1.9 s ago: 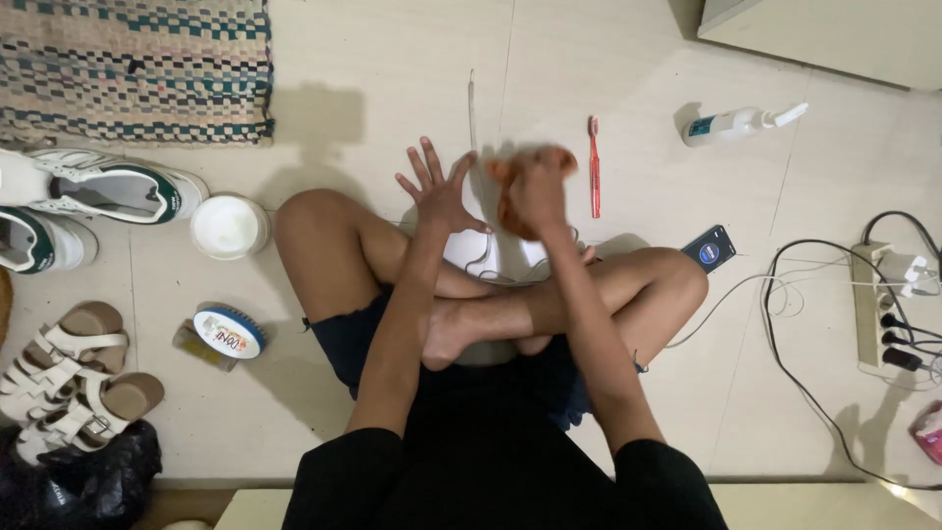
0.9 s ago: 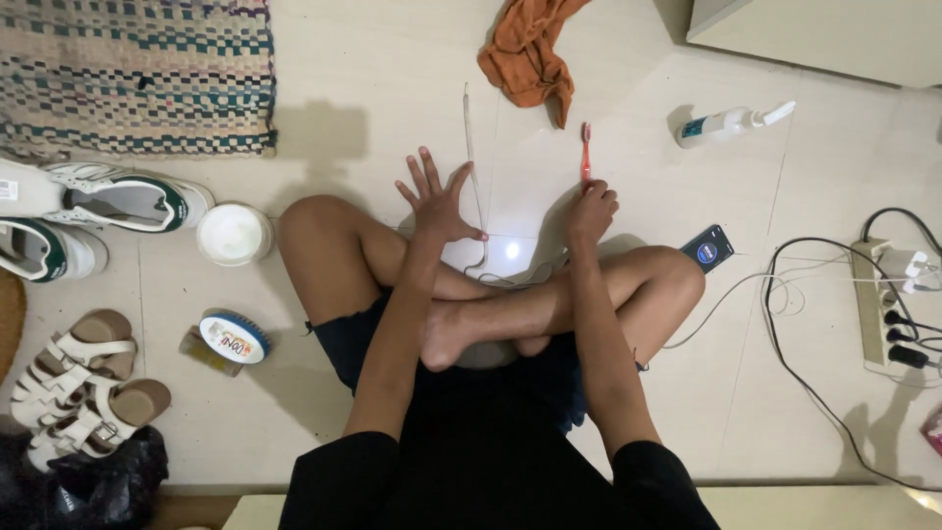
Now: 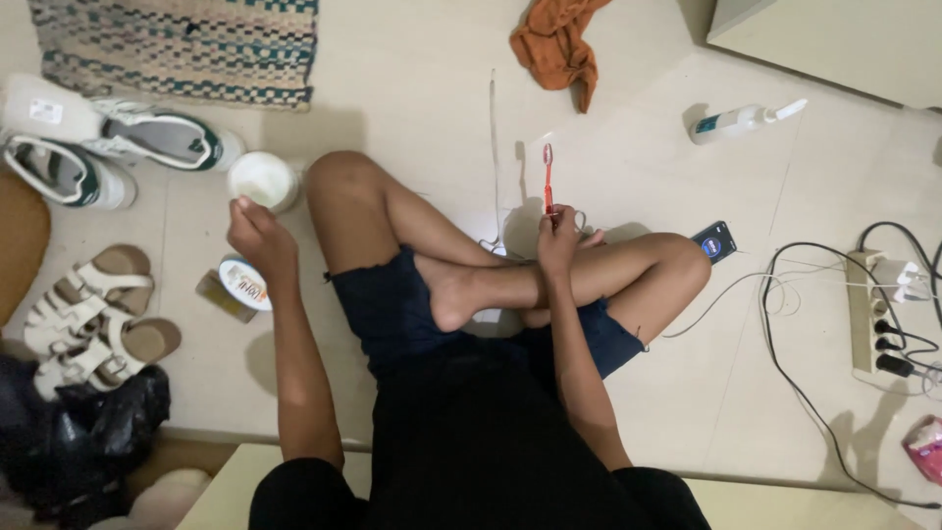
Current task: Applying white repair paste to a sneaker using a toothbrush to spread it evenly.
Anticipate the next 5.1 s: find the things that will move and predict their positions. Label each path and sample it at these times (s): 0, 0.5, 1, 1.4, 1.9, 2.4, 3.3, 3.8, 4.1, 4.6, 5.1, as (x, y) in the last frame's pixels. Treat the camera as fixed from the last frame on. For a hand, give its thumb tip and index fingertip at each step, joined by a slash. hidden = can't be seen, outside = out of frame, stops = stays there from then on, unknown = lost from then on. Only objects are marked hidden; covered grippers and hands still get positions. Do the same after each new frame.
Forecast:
red toothbrush: (548, 194) (533, 208) (535, 207) (492, 217) (487, 209) (487, 236) (488, 238) (546, 235) (563, 233) (534, 203) (520, 200)
round jar of white paste: (261, 181) (266, 183) (260, 177) (372, 174) (434, 194) (436, 192) (270, 169) stops
left hand: (235, 199)/(264, 218) (308, 199)/(229, 182) (298, 187)/(214, 170) (395, 202)/(323, 147) (453, 223)/(408, 168) (444, 211)/(428, 177) (322, 180)/(228, 168) (312, 189)/(238, 172) (296, 169)/(224, 182) (461, 178)/(450, 163) (501, 178)/(495, 132)
right hand: (550, 217)/(552, 208) (538, 232)/(540, 224) (542, 227)/(543, 224) (503, 238)/(505, 230) (510, 229)/(504, 215) (508, 259)/(502, 245) (515, 266)/(502, 259) (552, 263)/(552, 254) (571, 251)/(564, 249) (538, 222)/(536, 219) (527, 215)/(520, 228)

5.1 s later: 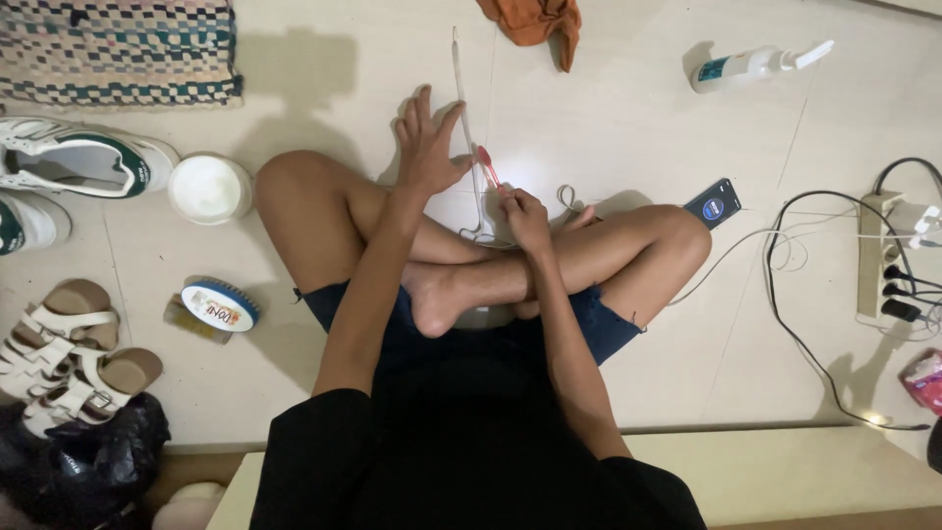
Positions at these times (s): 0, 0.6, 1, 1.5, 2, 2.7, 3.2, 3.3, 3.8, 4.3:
red toothbrush: (497, 187) (493, 178) (488, 165) (486, 163) (491, 180) (490, 159) (489, 174) (489, 162) (496, 184) (493, 157)
right hand: (509, 196)/(503, 211) (504, 187)/(497, 200) (499, 174)/(493, 181) (495, 169)/(490, 179) (502, 192)/(494, 201) (499, 163)/(492, 172) (499, 181)/(491, 182) (499, 171)/(491, 171) (505, 191)/(500, 204) (502, 167)/(492, 167)

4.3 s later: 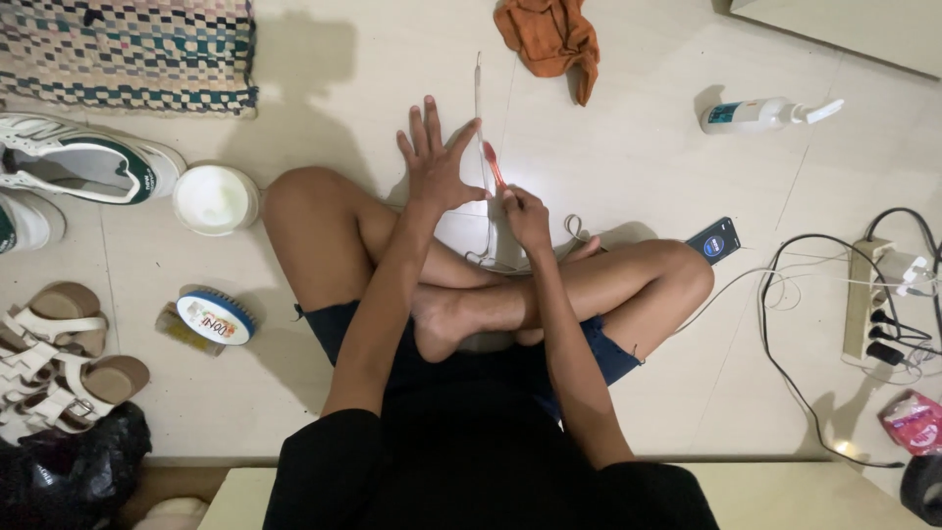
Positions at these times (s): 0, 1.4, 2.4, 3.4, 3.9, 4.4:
right hand: (509, 193)/(498, 191) (507, 182)/(498, 187) (513, 175)/(505, 182) (513, 172)/(507, 180) (520, 197)/(515, 199) (515, 188)/(513, 191)

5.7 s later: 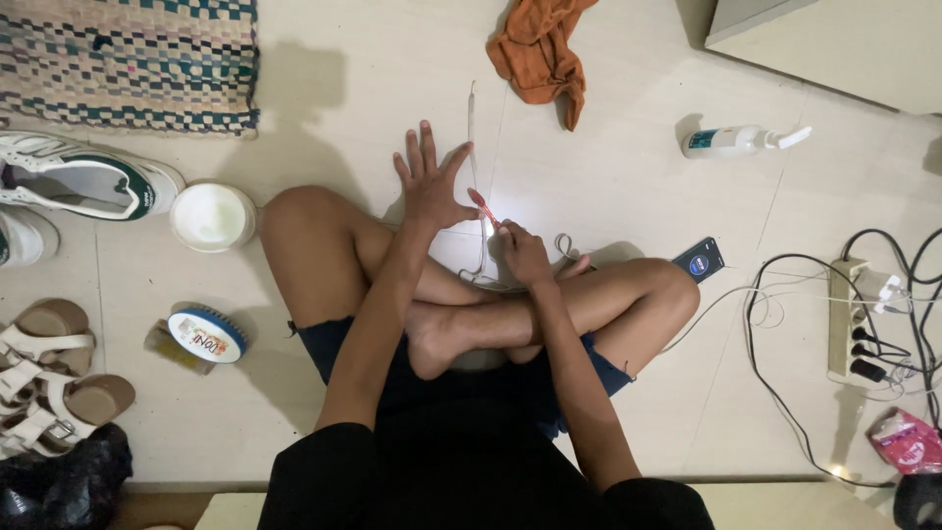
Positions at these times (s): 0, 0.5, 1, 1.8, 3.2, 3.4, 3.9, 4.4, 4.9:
white shoelace: (475, 184) (474, 204) stops
left hand: (480, 215)/(469, 144) (478, 231)/(464, 161) stops

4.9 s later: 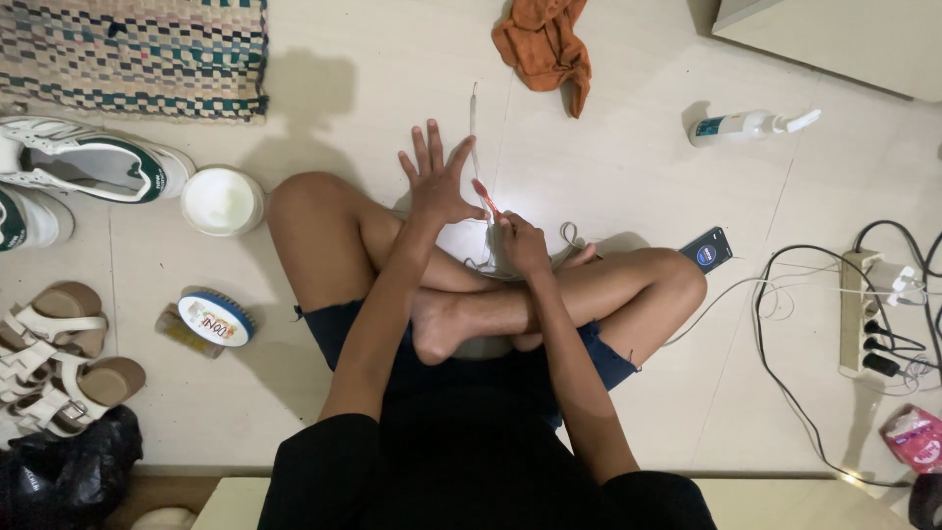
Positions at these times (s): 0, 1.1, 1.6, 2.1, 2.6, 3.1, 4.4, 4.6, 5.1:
red toothbrush: (497, 215) (495, 192) (496, 209) (497, 210) (493, 190) (495, 196) (499, 210) (496, 207) (492, 197)
right hand: (502, 215)/(500, 217) (500, 195)/(497, 196) (503, 209)/(500, 211) (505, 210)/(501, 213) (501, 191)/(496, 193) (502, 197)/(499, 197) (507, 210)/(503, 212) (504, 205)/(500, 208) (499, 198)/(492, 200)

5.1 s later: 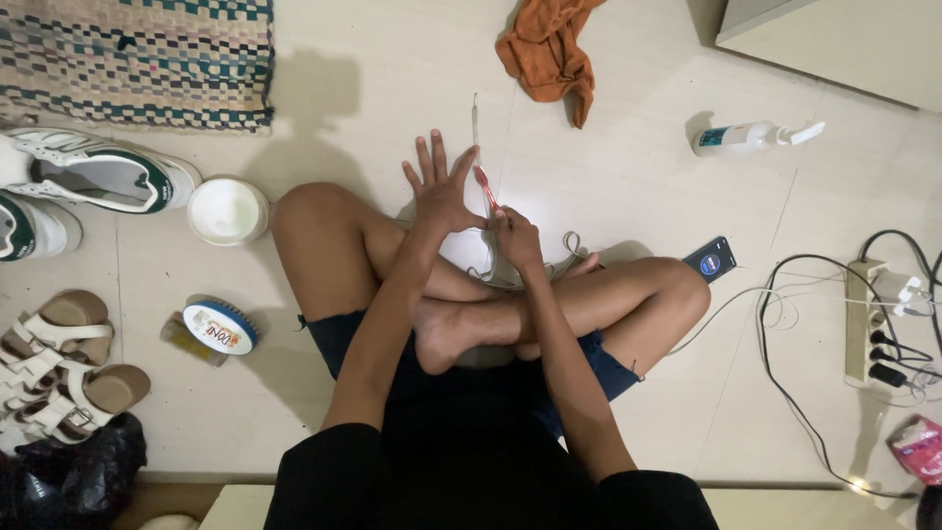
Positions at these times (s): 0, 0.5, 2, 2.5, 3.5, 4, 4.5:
red toothbrush: (495, 206) (496, 199) (508, 230) (509, 218) (515, 201) (515, 226) (513, 227)
left hand: (490, 226)/(474, 146) (494, 226)/(475, 146) (487, 230)/(480, 147) (474, 242)/(488, 164) stops
right hand: (502, 208)/(495, 209) (504, 200)/(499, 199) (511, 228)/(513, 229) (519, 223)/(519, 228) (522, 209)/(515, 208) (524, 239)/(515, 238) (525, 226)/(509, 236)

